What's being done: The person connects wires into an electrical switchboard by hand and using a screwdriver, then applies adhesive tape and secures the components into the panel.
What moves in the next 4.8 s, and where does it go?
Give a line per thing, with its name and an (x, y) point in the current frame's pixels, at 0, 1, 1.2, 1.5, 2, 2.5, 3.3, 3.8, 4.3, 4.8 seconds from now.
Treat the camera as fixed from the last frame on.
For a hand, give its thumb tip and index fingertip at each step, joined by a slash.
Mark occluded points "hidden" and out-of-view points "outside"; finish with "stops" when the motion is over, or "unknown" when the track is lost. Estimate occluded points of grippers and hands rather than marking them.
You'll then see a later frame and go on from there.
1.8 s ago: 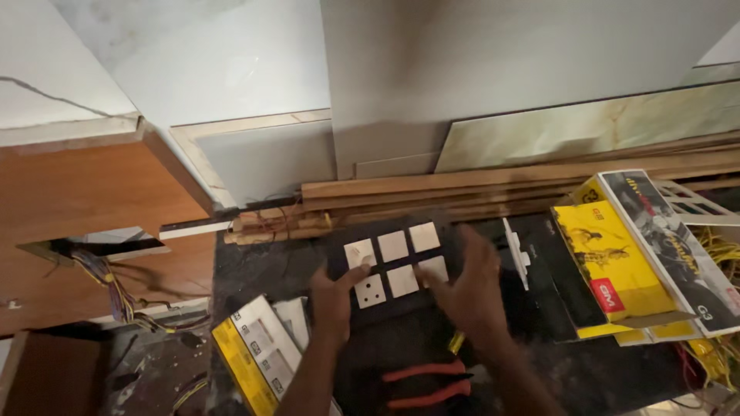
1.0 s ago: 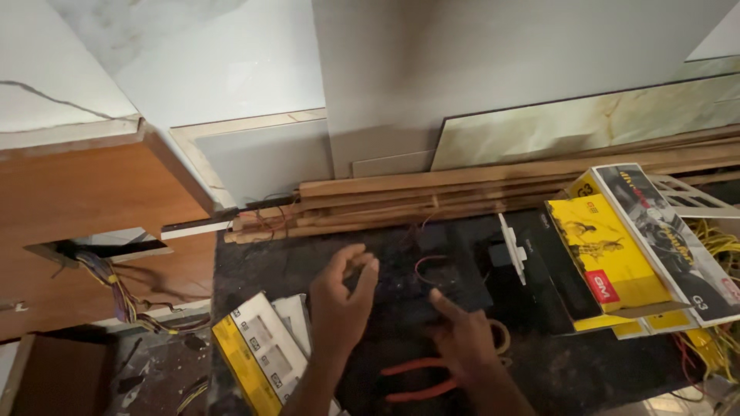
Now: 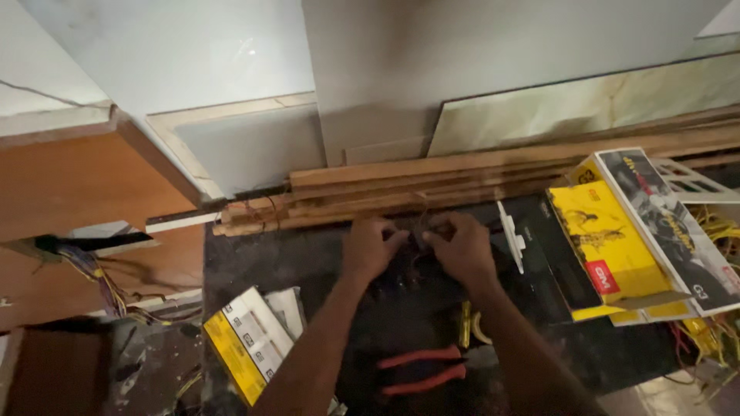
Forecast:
yellow tester screwdriver: (466, 317) (466, 317) (466, 317) (501, 295) (507, 289) (513, 293) (520, 298) hidden hidden hidden
thin red wire: (417, 225) (410, 215) (422, 220) (437, 216) (446, 219) (443, 221) (435, 225) stops
left hand: (407, 233)/(397, 232) (398, 229)/(386, 209) (400, 223)/(396, 216) (407, 208)/(408, 209) (418, 216)/(417, 210) (415, 230)/(422, 230) (421, 234)/(419, 234) stops
right hand: (427, 236)/(437, 223) (439, 256)/(448, 243) (470, 321)/(455, 317) (474, 333)/(456, 325) (470, 299)/(459, 296) (441, 228)/(442, 205) (441, 229)/(443, 247) (433, 235)/(437, 233) (452, 219)/(446, 241) (439, 239)/(440, 234)

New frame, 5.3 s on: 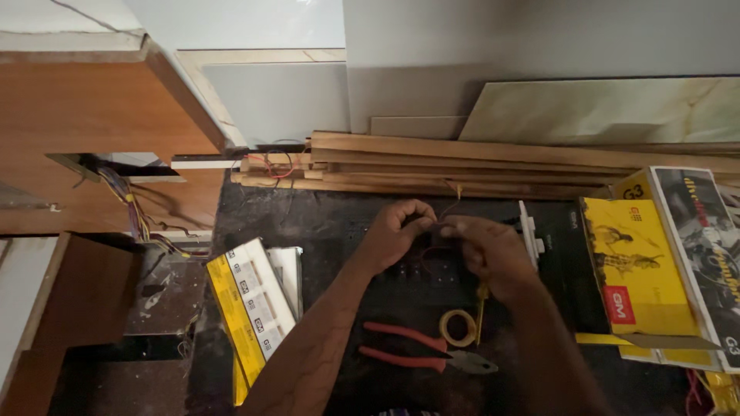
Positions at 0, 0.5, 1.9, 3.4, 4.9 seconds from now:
yellow tester screwdriver: (481, 303) (481, 303) (486, 320) (421, 209) (404, 212)
left hand: (431, 220)/(431, 223) (432, 222)/(433, 224) (429, 222)/(432, 223) (417, 220)/(435, 220) (414, 223)/(431, 226)
right hand: (466, 229)/(451, 225) (453, 229)/(446, 228) (447, 235)/(445, 237) (458, 133)/(419, 156) (407, 147)/(389, 173)

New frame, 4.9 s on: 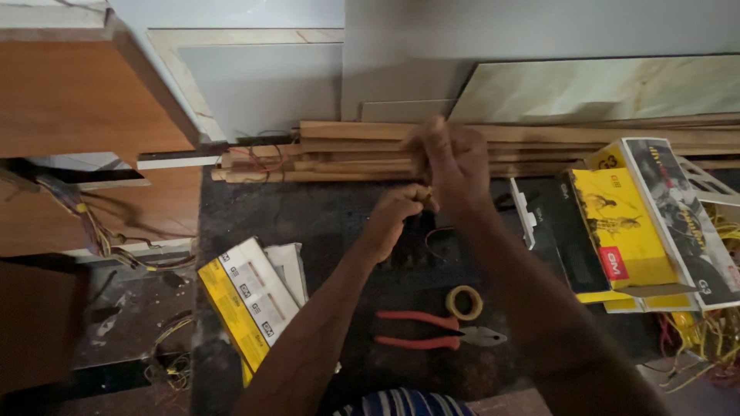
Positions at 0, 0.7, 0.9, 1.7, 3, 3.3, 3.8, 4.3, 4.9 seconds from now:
yellow tester screwdriver: (429, 188) hidden hidden hidden (467, 171) (454, 162) (457, 172) stops
left hand: (420, 204)/(435, 206) (418, 199)/(426, 206) (414, 203)/(432, 199) (416, 199)/(429, 200) (421, 198)/(430, 169) (417, 210)/(426, 168) (430, 199)/(420, 163) (428, 189)/(429, 197) (426, 190)/(429, 194)
right hand: (433, 123)/(407, 152) (420, 197)/(433, 182) (419, 197)/(438, 185) (414, 194)/(436, 180) (466, 212)/(481, 206) (431, 195)/(443, 192) (451, 192)/(455, 187) (446, 196)/(449, 188) (443, 201)/(448, 193)

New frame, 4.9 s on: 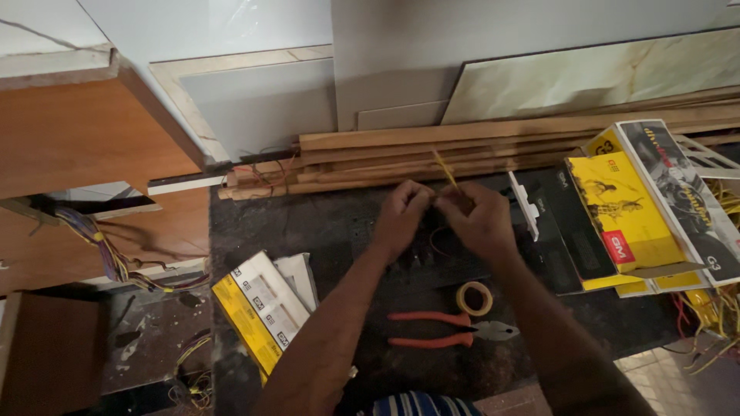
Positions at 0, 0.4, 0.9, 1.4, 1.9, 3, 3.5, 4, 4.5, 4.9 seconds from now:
yellow tester screwdriver: (451, 178) (440, 192) (422, 193) (424, 192) (418, 185) (414, 183) (415, 181) (430, 172) (430, 178) (444, 178)
left hand: (424, 194)/(429, 198) (422, 192)/(423, 195) (408, 191)/(418, 173) (408, 194)/(416, 173) (409, 197)/(406, 168) (410, 199)/(411, 168) (408, 198)/(408, 167) (428, 210)/(420, 186) (421, 206)/(408, 195) (418, 203)/(413, 197)
right hand: (442, 203)/(447, 196) (441, 203)/(445, 197) (433, 209)/(433, 195) (436, 208)/(433, 196) (430, 206)/(437, 186) (425, 206)/(434, 200) (424, 209)/(432, 201) (430, 196)/(428, 192) stops

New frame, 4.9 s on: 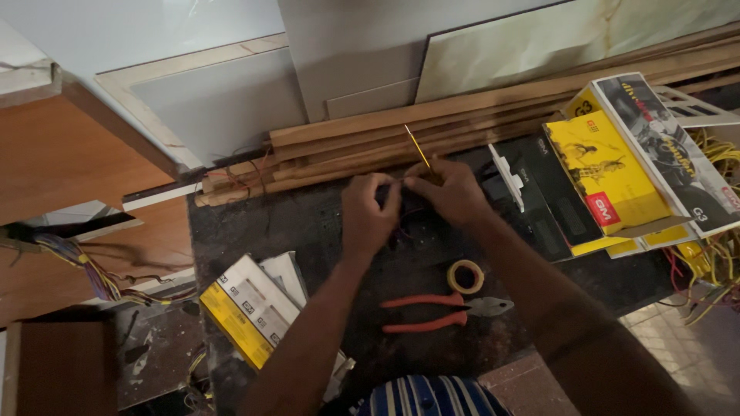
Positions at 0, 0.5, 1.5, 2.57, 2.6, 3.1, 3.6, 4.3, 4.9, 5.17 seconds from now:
yellow tester screwdriver: (423, 158) (416, 151) (384, 180) (384, 185) (384, 185) (387, 183) (385, 185) (384, 176) (413, 164) (412, 176)
thin red wire: (401, 181) (393, 173) hidden hidden hidden hidden hidden (384, 196) (393, 190) (394, 190)
left hand: (397, 187)/(392, 181) (384, 178)/(381, 176) (384, 198)/(378, 192) (379, 200)/(373, 191) (379, 200)/(374, 191) (380, 199)/(375, 191) (381, 198)/(378, 188) (379, 198)/(374, 188) (381, 197)/(376, 191) (382, 197)/(379, 193)
right hand: (408, 183)/(409, 179) (402, 181)/(405, 174) (392, 197)/(393, 187) (389, 195)/(391, 184) (389, 195)/(393, 184) (390, 195)/(391, 183) (391, 195)/(392, 185) (392, 197)/(399, 181) (412, 187)/(417, 175) (415, 197)/(419, 177)

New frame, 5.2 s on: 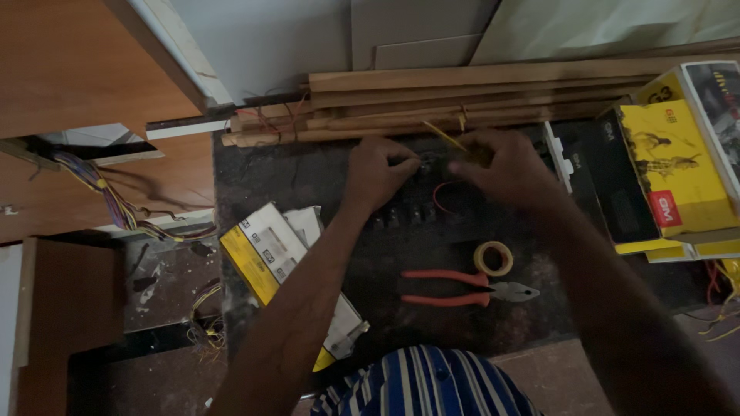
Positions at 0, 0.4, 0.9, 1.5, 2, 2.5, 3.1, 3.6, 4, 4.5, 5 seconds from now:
yellow tester screwdriver: (456, 143) (490, 159) (455, 154) (440, 152) (440, 151) (438, 153) (444, 205) (441, 211) stops
left hand: (417, 163)/(414, 158) (419, 161)/(416, 159) (414, 163)/(415, 157) (419, 156)/(419, 150) (419, 152)/(419, 149) (411, 157)/(414, 154) (405, 163)/(409, 155) (404, 166)/(404, 158) (404, 168)/(405, 161) stops
right hand: (455, 167)/(462, 146) (488, 163)/(495, 149) (457, 156)/(463, 151) (455, 154)/(457, 148) (455, 154)/(456, 146) (457, 159)/(458, 149) (441, 210)/(447, 197) (441, 217)/(445, 209) (448, 216)/(454, 208) stops

